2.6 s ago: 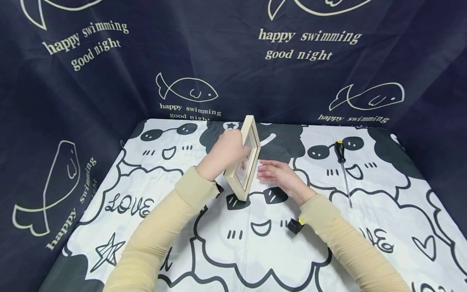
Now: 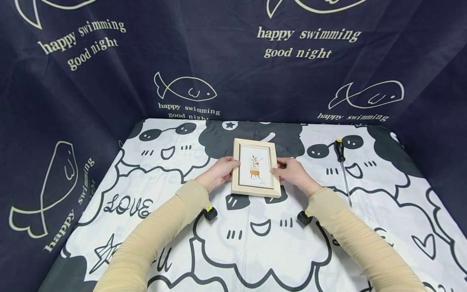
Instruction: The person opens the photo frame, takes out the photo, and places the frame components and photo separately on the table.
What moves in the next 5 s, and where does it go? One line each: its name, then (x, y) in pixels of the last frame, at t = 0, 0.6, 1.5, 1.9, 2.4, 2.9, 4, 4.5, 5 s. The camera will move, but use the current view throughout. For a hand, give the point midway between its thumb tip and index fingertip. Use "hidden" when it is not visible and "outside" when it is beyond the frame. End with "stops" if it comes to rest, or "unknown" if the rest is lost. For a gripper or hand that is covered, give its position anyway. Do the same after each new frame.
light wooden photo frame: (255, 167) (256, 168) (255, 169) (254, 169) (254, 169) (254, 169) (251, 168) (239, 167) (224, 165)
left hand: (245, 163) (245, 165) (239, 172) (238, 174) (236, 181) (238, 184) (236, 183) (226, 180) (211, 175)
right hand: (278, 165) (277, 166) (277, 165) (279, 167) (281, 176) (281, 180) (280, 179) (266, 176) (249, 174)

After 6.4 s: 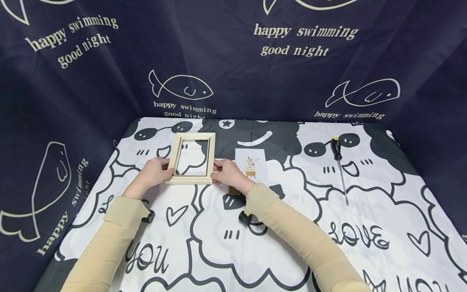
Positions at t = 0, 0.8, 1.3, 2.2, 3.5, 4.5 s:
left hand: (175, 164) (177, 166) (190, 156) (234, 162) (244, 164) (241, 163)
right hand: (215, 169) (220, 168) (233, 164) (265, 168) (270, 175) (267, 173)

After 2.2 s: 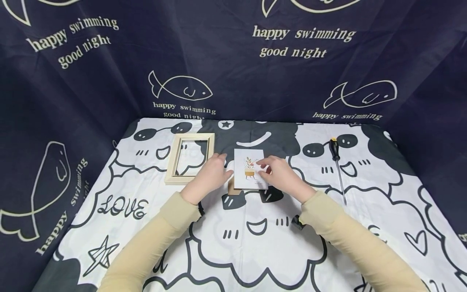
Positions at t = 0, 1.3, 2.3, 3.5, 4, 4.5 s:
left hand: (233, 162) (243, 165) (240, 164) (243, 161) (243, 162) (243, 165)
right hand: (263, 168) (269, 175) (266, 173) (269, 160) stops

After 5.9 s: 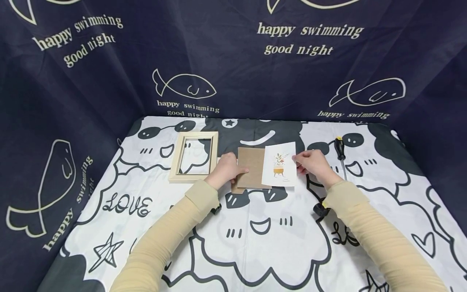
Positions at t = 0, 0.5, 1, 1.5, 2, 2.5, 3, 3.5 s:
white photo with potted plant illustration: (279, 165) (287, 161) (275, 153) (260, 150) (255, 152) (253, 153) stops
left hand: (247, 171) (246, 168) (250, 154) (250, 151) (247, 152) (244, 153) stops
right hand: (299, 160) (307, 155) (295, 148) (279, 145) (272, 150) (270, 153) stops

